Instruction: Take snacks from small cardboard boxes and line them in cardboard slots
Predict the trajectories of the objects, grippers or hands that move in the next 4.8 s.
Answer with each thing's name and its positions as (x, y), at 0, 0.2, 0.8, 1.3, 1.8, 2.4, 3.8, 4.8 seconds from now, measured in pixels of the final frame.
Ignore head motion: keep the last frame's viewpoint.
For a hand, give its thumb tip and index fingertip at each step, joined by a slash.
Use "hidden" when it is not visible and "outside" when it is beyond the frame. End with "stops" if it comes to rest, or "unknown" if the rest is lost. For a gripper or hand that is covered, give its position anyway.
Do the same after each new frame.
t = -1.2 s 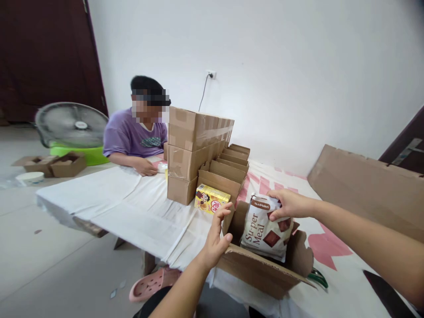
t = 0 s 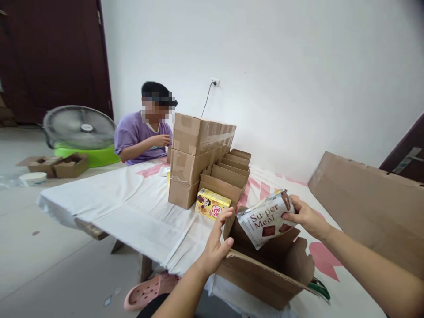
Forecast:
white Super Meal snack packets: (266, 220) (269, 231) (259, 208) (234, 202) (232, 204) (242, 190) (251, 172) (341, 265)
left hand: (231, 238)/(232, 215) (231, 239)/(233, 216) (231, 240)/(230, 212) (223, 220)/(221, 205) (219, 221)/(215, 204) (226, 199)/(223, 188) (239, 171)/(237, 170) (214, 247)/(216, 218)
right hand: (282, 216)/(277, 203) (287, 231)/(280, 214) (273, 204)/(268, 191) (249, 197)/(248, 189) (244, 211)/(238, 196) (254, 192)/(248, 184) (254, 176)/(255, 173) (359, 267)/(345, 256)

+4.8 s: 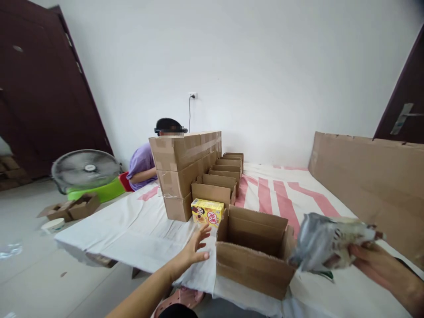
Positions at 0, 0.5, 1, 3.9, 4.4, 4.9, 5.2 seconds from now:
white Super Meal snack packets: (329, 243) (301, 265) (249, 244) (216, 265) (217, 264) (218, 261) (218, 259)
open small cardboard box: (254, 252) (222, 244) (197, 238) (213, 228) (213, 228) (213, 225) (212, 222)
right hand: (343, 241)/(333, 233) (312, 265)/(303, 262) (262, 243)/(252, 234) unknown

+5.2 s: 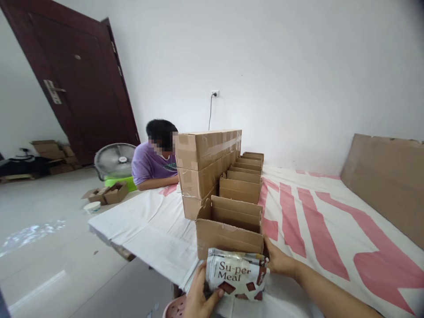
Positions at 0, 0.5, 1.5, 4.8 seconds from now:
white Super Meal snack packets: (237, 275) (238, 268) (240, 254) (222, 238)
open small cardboard box: (231, 230) (229, 225) (232, 214) (231, 215)
right hand: (257, 276)/(255, 225) (251, 269)/(260, 228) (254, 255)/(252, 238) (253, 211)/(254, 202)

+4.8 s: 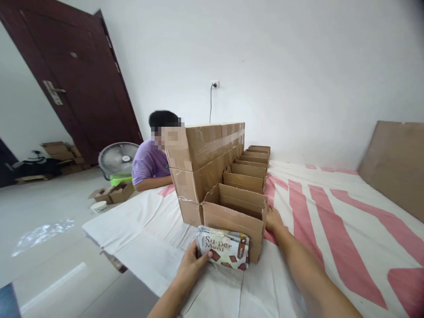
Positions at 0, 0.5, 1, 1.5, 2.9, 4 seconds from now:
open small cardboard box: (234, 219) (232, 218) (234, 214) (236, 207) (234, 203) (234, 201)
right hand: (259, 213)/(260, 202) (264, 236)/(267, 223) (251, 257)/(263, 216) (249, 243)/(264, 211) (249, 232)/(257, 215) (252, 238)/(257, 217)

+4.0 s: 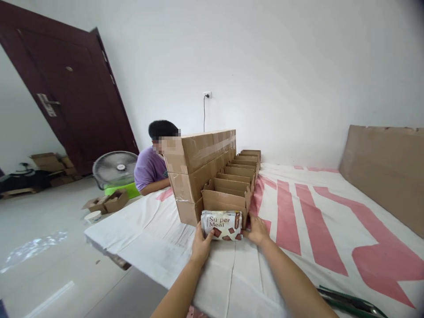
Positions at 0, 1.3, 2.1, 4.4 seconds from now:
right hand: (243, 232)/(247, 214) (253, 212)/(248, 207) (255, 212)/(252, 204) (201, 307)/(203, 267)

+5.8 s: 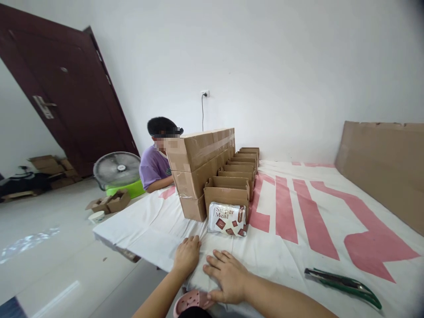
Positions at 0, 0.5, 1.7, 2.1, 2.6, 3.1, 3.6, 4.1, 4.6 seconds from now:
left hand: (198, 241)/(199, 245) (197, 240)/(198, 244) (199, 240)/(198, 244) (198, 240)/(198, 244) (198, 241)/(198, 244) (219, 231)/(207, 215) (215, 226)/(204, 214) (215, 226)/(205, 214) (214, 227)/(214, 216)
right hand: (206, 302)/(202, 268) (207, 301)/(202, 270) (206, 297)/(202, 270) (207, 295)/(203, 270) (220, 260)/(221, 241) (237, 226)/(239, 215) (248, 212)/(249, 214) (248, 195)/(252, 184) (245, 192)/(248, 180)

